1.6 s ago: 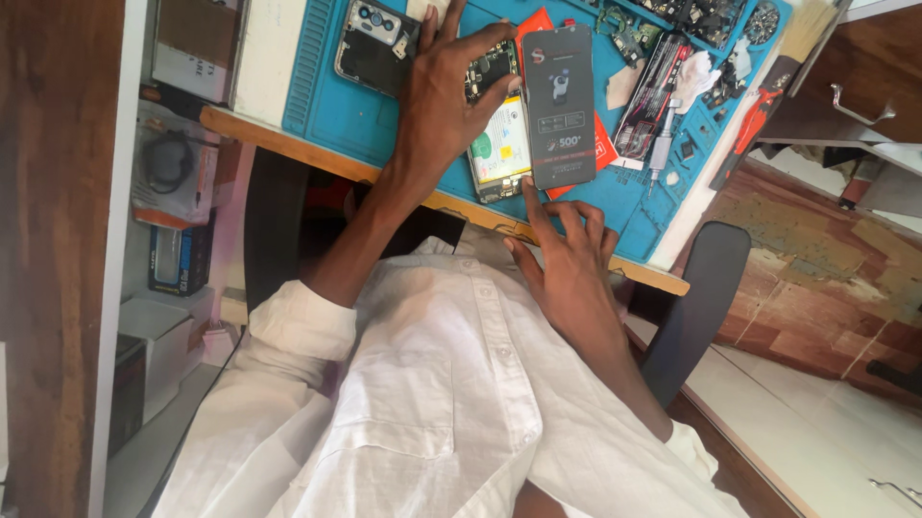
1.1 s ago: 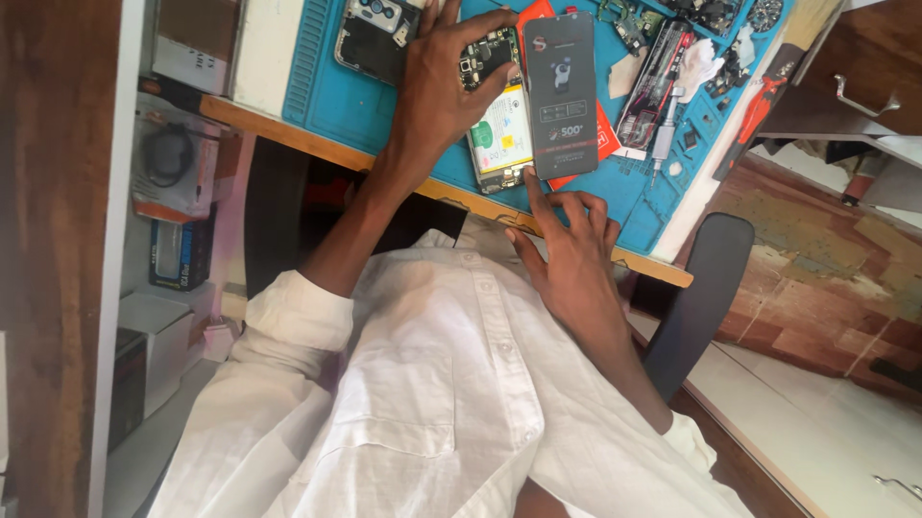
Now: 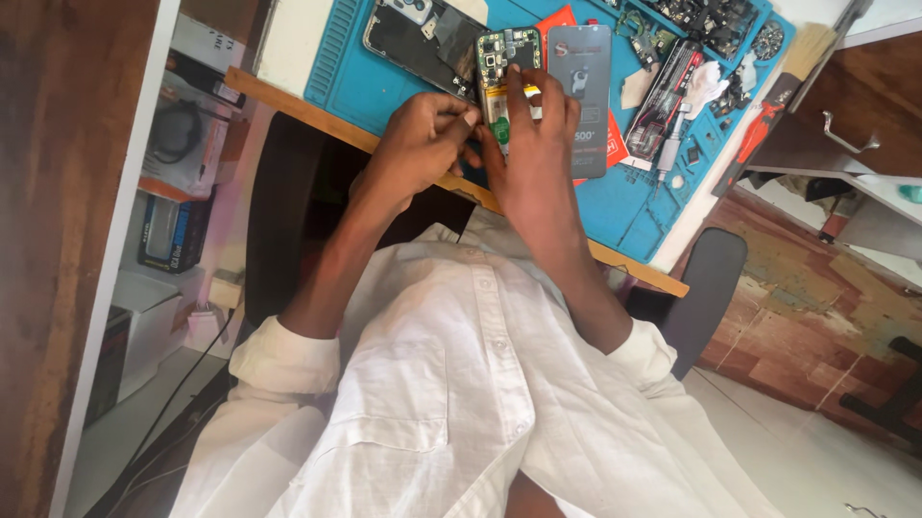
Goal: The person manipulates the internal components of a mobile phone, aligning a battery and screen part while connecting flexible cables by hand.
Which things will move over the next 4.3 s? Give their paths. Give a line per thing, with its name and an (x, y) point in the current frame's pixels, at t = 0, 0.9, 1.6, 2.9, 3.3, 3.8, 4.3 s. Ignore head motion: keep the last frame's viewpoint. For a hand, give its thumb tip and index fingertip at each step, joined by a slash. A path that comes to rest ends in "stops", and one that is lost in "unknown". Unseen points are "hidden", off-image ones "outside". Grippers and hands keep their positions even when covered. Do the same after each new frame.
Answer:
left hand: (474, 114)/(483, 122) (485, 114)/(491, 110) stops

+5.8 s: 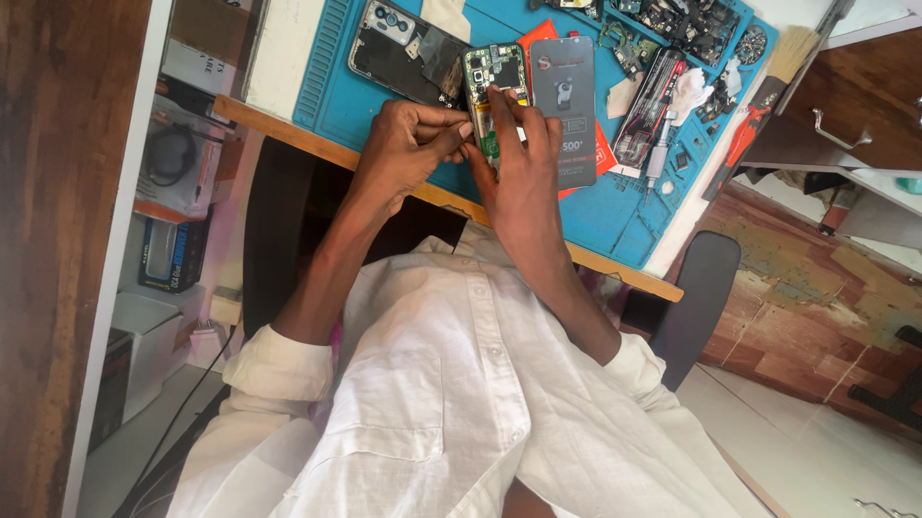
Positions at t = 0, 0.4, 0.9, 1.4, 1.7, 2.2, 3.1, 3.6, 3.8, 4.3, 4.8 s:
left hand: (472, 130)/(478, 121) (472, 131)/(478, 122) (472, 131)/(477, 124) (472, 131)/(477, 124) (475, 129)/(473, 127) (486, 131)/(471, 126) stops
right hand: (469, 148)/(492, 89) (470, 148)/(493, 89) (471, 150)/(493, 92) (470, 150)/(493, 92) (481, 148)/(506, 91) (546, 187)/(581, 120) (528, 210)/(531, 181) (520, 97)/(532, 53) (522, 97)/(522, 53) (525, 96)/(511, 53) (522, 94)/(516, 32)

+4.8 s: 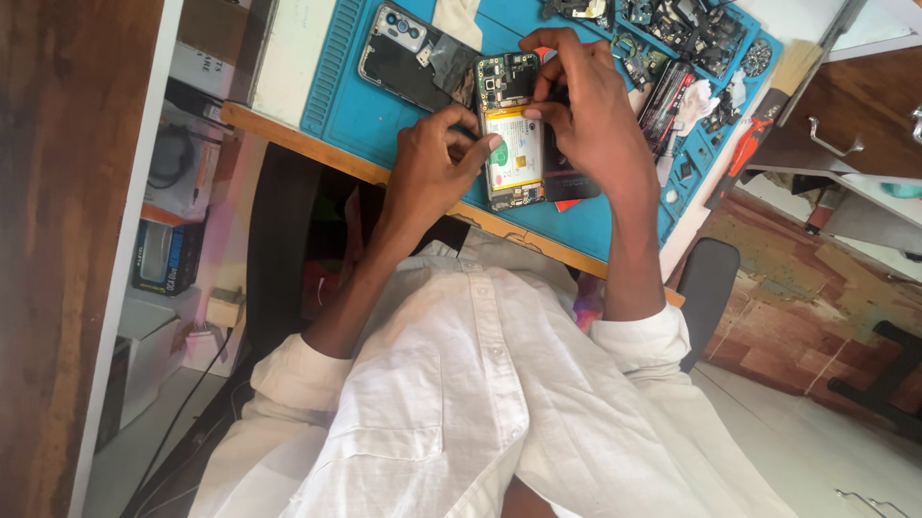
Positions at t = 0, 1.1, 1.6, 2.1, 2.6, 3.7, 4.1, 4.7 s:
opened phone with exposed battery: (510, 131) (512, 134) (513, 135) (512, 133) (490, 119) (514, 118) stops
replacement screen with grey printed film: (566, 165) (566, 165) (566, 165) (566, 165) (582, 147) (585, 128) stops
left hand: (500, 140)/(480, 135) (500, 142)/(480, 140) (501, 141)/(482, 140) (500, 140)/(482, 136) (474, 125)/(466, 116) (482, 141)/(467, 119) (482, 145)/(467, 120) (482, 150)/(471, 124)
right hand: (534, 106)/(528, 46) (553, 214)/(505, 172) (549, 209)/(518, 142) (538, 204)/(511, 133) (569, 193)/(589, 134) (553, 210)/(533, 187) stops

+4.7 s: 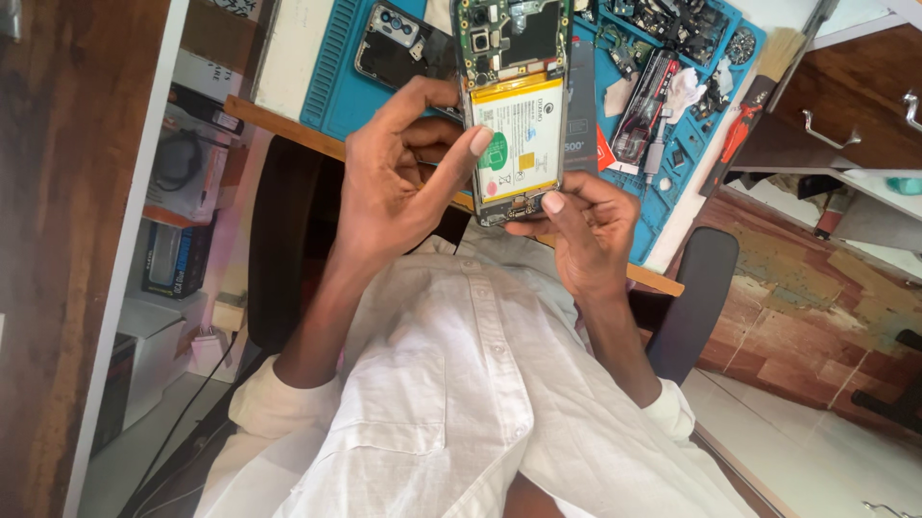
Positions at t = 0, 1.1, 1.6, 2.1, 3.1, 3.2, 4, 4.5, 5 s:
opened phone with exposed battery: (516, 108) (535, 142) (532, 145) (535, 155) (509, 260) (496, 261) (491, 273) stops
left hand: (480, 132)/(469, 108) (500, 164)/(492, 141) (499, 163)/(488, 142) (507, 189)/(489, 147) (489, 224)/(508, 198) (485, 229)/(496, 204) (474, 239)/(490, 223) stops
right hand: (551, 194)/(533, 180) (580, 114)/(555, 78) (572, 112)/(548, 97) (571, 115)/(538, 87) (527, 243)/(496, 225) (525, 252)/(504, 235) (520, 258)/(508, 248) stops

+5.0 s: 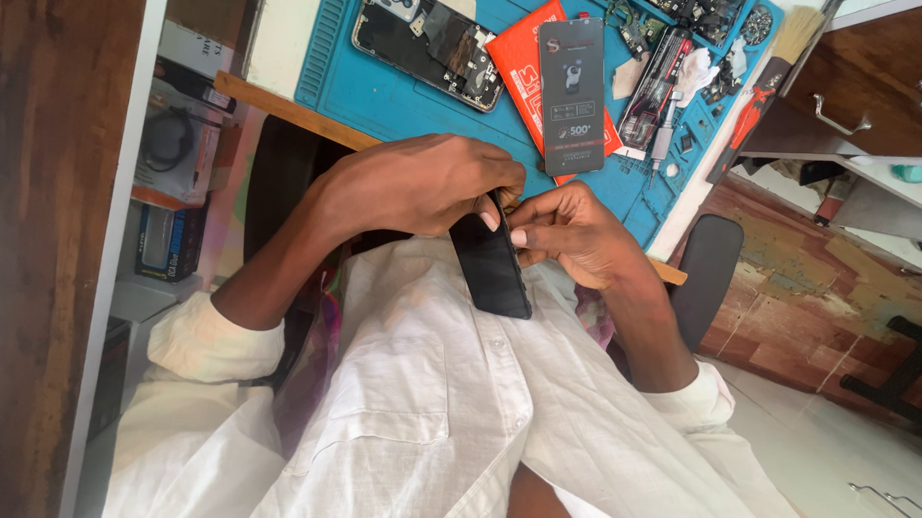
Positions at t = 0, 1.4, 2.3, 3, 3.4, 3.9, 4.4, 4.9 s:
opened phone with exposed battery: (490, 252) (490, 249) (488, 247) (487, 240) (482, 191) (518, 128) (519, 114) (512, 99)
left hand: (469, 213)/(491, 200) (469, 202)/(489, 197) (471, 204)/(489, 196) (487, 208)/(494, 186) (507, 165)/(529, 125) (464, 104)/(481, 85) (477, 117)/(485, 93) (487, 102)/(482, 83)
right hand: (517, 235)/(504, 229) (516, 230)/(505, 227) (517, 228)/(503, 224) (522, 211)/(505, 214) (511, 195)/(502, 175) (550, 135)/(531, 124) (549, 124)/(532, 109) (539, 114)/(526, 89)

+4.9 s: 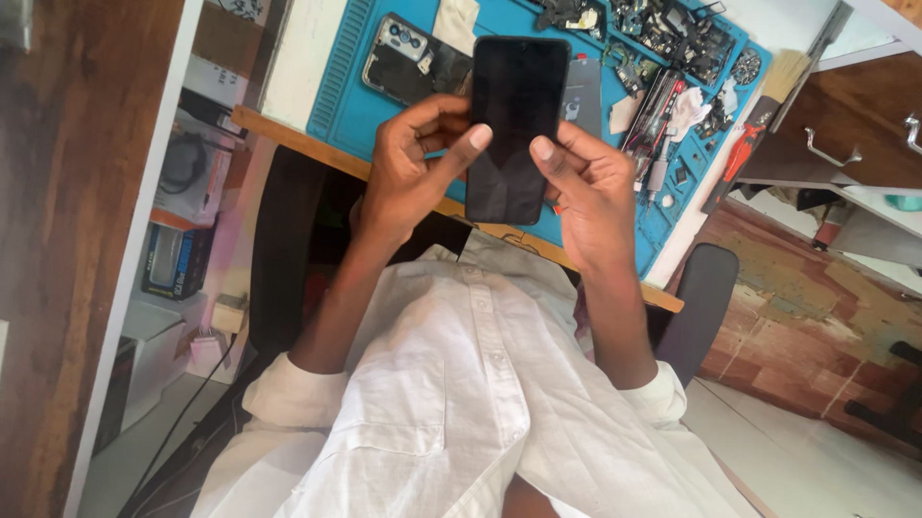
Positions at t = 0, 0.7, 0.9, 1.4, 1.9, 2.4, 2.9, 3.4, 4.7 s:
opened phone with exposed battery: (513, 129) (459, 106) (447, 106) (503, 110) (567, 51) (517, 21) outside outside (399, 27)
replacement screen with grey printed film: (582, 104) (582, 104) (582, 104) (582, 104) (582, 104) (582, 104) (582, 104) (582, 104) (517, 77)
left hand: (488, 133)/(484, 114) (486, 105)/(469, 45) (438, 80)/(496, 48) (496, 110)/(464, 29) (508, 181)/(518, 155) (462, 156)/(469, 134) (428, 110)/(453, 88) (452, 107)/(447, 92) (439, 107)/(398, 24)
right hand: (538, 145)/(526, 120) (529, 162)/(503, 114) (538, 158)/(534, 126) (529, 124)/(509, 87) (567, 90)/(565, 46) (515, 59)/(514, 21) (474, 10)/outside outside (506, 118)/(557, 55)

